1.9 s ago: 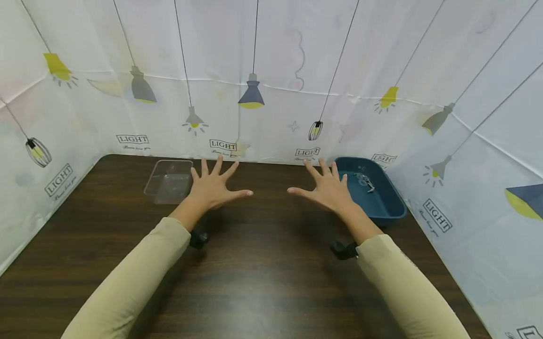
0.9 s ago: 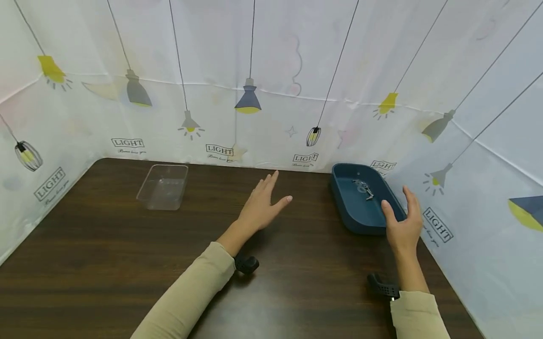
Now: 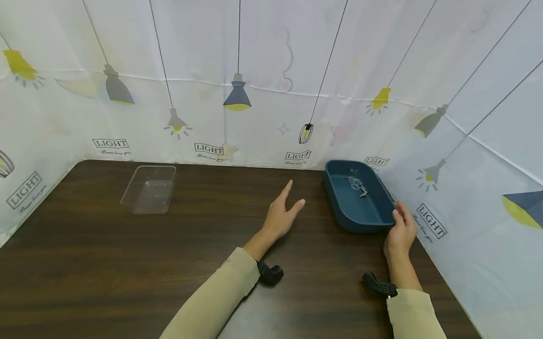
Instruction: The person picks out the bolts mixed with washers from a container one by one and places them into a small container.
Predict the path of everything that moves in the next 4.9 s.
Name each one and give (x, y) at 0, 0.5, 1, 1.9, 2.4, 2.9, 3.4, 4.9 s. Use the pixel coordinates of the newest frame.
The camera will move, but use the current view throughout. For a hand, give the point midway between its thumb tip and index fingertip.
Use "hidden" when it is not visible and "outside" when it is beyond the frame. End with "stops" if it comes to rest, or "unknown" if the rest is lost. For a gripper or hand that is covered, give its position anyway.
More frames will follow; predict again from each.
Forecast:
dark blue plastic tub: (359, 195) (354, 195) (342, 196) (324, 199) (303, 198) (274, 196) (251, 194) (245, 194)
left hand: (304, 189) (321, 192) (322, 193) (301, 196) (281, 195) (252, 193) (229, 192) (262, 187)
right hand: (401, 204) (394, 206) (380, 206) (356, 202) (336, 199) (309, 195) (287, 191) (280, 190)

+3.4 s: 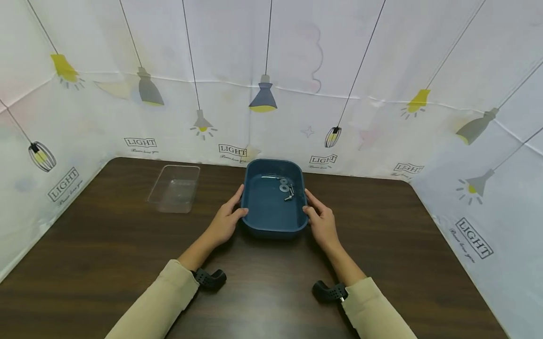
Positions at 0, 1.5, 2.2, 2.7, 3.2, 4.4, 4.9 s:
silver bolt: (288, 199) (288, 199) (289, 194) (294, 191) (295, 188) (275, 176) (246, 170)
left hand: (252, 195) (284, 191) (289, 195) (289, 194) (288, 190) (276, 177) (252, 173)

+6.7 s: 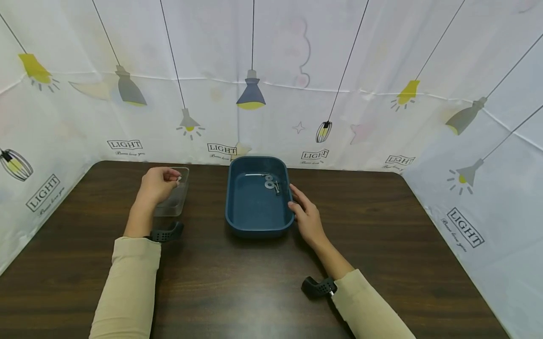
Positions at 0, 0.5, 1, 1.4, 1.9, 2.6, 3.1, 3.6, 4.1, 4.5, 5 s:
silver bolt: (179, 181) (179, 184) (180, 189) stops
left hand: (189, 180) (188, 184) (188, 187) (187, 189) (187, 190) (189, 186) (210, 160) (256, 170) (272, 178) (277, 185) (280, 187)

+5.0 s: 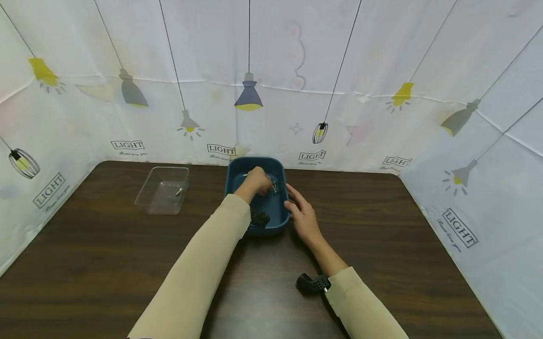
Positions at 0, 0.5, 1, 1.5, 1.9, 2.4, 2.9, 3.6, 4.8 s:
silver bolt: (274, 187) (274, 187) (274, 187) (274, 187) (274, 187) (274, 187) (272, 192) (270, 193) (260, 186)

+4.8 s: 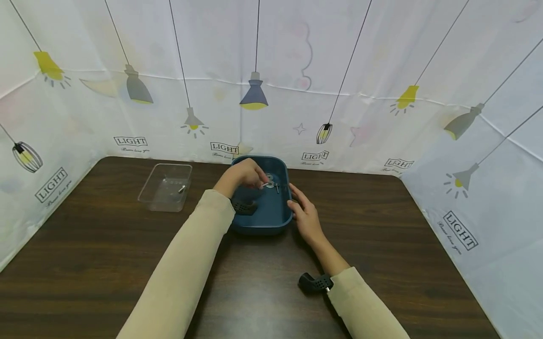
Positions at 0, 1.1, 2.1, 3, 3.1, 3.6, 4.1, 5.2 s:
silver bolt: (264, 186) (216, 167) (178, 171) (181, 182) (181, 183) (182, 185) (182, 185) hidden
left hand: (272, 184) (227, 165) (187, 171) (188, 182) (189, 183) (190, 185) (191, 185) (233, 160)

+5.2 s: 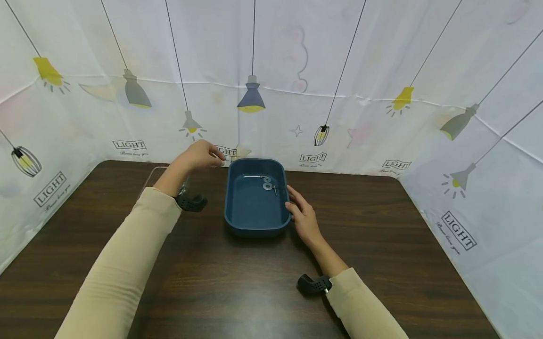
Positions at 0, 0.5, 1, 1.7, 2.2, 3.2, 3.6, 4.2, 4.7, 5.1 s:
left hand: (231, 162) (260, 169) (272, 176) (278, 187) (277, 189) stops

